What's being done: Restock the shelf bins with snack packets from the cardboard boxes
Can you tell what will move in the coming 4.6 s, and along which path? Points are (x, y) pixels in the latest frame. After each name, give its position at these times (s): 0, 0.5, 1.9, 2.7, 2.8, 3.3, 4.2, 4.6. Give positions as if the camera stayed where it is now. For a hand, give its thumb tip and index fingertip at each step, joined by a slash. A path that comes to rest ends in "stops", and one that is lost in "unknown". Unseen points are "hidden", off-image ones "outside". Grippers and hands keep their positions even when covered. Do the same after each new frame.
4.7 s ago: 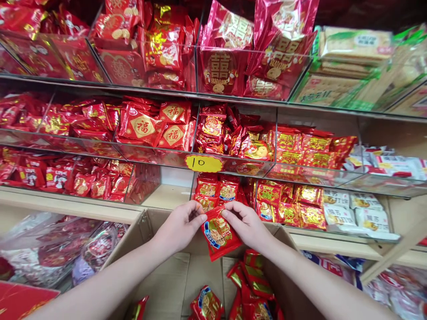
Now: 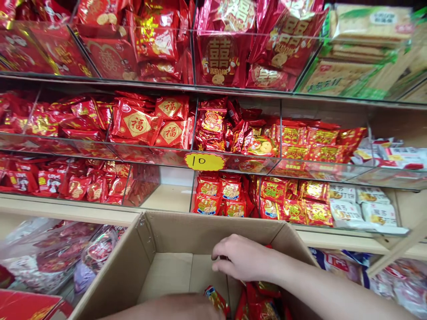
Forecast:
red snack packet with blue and gold label: hidden (222, 243) (225, 215) (219, 224) (215, 211) (248, 182) hidden hidden
right hand: (215, 265)/(216, 264) (222, 216)/(221, 225) (251, 216)/(243, 211) (227, 225)/(231, 208) (225, 228)/(228, 200) (254, 195)/(247, 189) (241, 188)/(243, 186) (237, 172)/(235, 167)

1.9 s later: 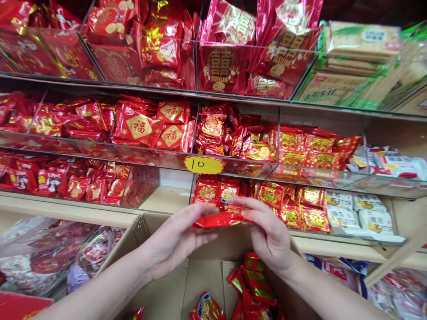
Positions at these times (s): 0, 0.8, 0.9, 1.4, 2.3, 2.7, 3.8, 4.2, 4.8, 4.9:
red snack packet with blue and gold label: (222, 220) (216, 228) (212, 215) (247, 187) hidden hidden hidden hidden hidden hidden
red snack packet with blue and gold label: hidden hidden hidden hidden hidden hidden hidden (207, 251) (203, 234) (204, 235)
left hand: (204, 209)/(216, 207) (216, 226)/(218, 221) (212, 213)/(214, 214) (221, 255)/(225, 241) (220, 307)/(229, 305) (218, 314)/(228, 303) unknown
right hand: (247, 222)/(240, 216) (224, 230)/(228, 213) (222, 232)/(225, 205) (252, 200)/(245, 194) (239, 192)/(241, 191) (236, 176)/(234, 172) unknown

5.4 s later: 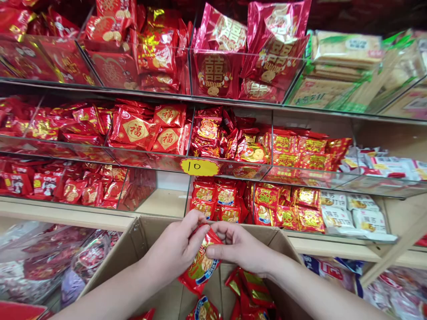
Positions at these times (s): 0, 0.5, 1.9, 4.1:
red snack packet with blue and gold label: (202, 261) (213, 219) (245, 187) hidden
red snack packet with blue and gold label: (204, 311) (204, 311) (204, 311) (200, 303)
left hand: (206, 225)/(206, 225) (215, 229)/(201, 201) (217, 287)/(230, 273) (194, 306)/(203, 287)
right hand: (208, 252)/(206, 238) (230, 205)/(228, 212) (251, 198)/(243, 189) outside/(206, 307)

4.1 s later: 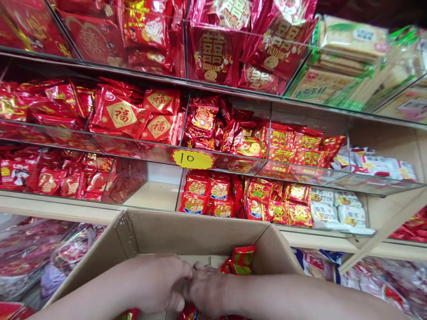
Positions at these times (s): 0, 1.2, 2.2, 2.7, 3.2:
red snack packet with blue and gold label: (187, 300) (192, 227) (205, 229) (207, 264) (194, 231)
left hand: (181, 304)/(192, 284) (196, 207)/(201, 212) (196, 208)/(199, 217) (213, 258)/(209, 203) (197, 211)/(200, 202)
right hand: outside/(194, 302) (209, 207)/(212, 215) (223, 199)/(222, 207) (206, 232)/(210, 234) (210, 213)/(211, 211)

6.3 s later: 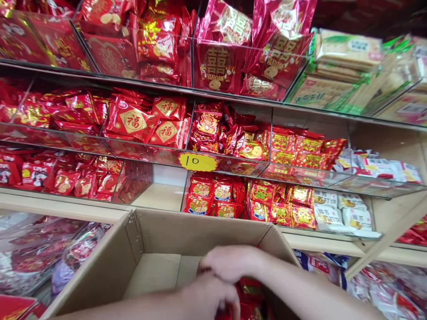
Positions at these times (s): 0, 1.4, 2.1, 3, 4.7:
red snack packet with blue and gold label: hidden (205, 219) (207, 242) (205, 195) hidden
red snack packet with blue and gold label: (187, 314) (187, 314) (187, 314) (187, 314) (207, 309)
right hand: (214, 282)/(203, 285) (222, 213)/(211, 197) (209, 223)/(204, 211) (213, 199)/(213, 187) (195, 233)/(189, 237)

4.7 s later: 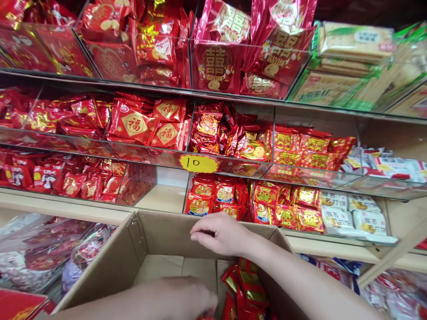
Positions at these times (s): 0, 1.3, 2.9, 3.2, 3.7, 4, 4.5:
red snack packet with blue and gold label: (207, 316) (226, 198) hidden hidden hidden hidden hidden
red snack packet with blue and gold label: hidden hidden hidden (206, 220) (207, 207) (243, 196) hidden
left hand: outside (194, 204)/(193, 191) unknown
right hand: (196, 237)/(190, 240) (234, 188)/(230, 188) (197, 232)/(198, 235) (209, 210)/(205, 212) (214, 202)/(217, 192) (244, 195)/(241, 183) (244, 203)/(239, 197)

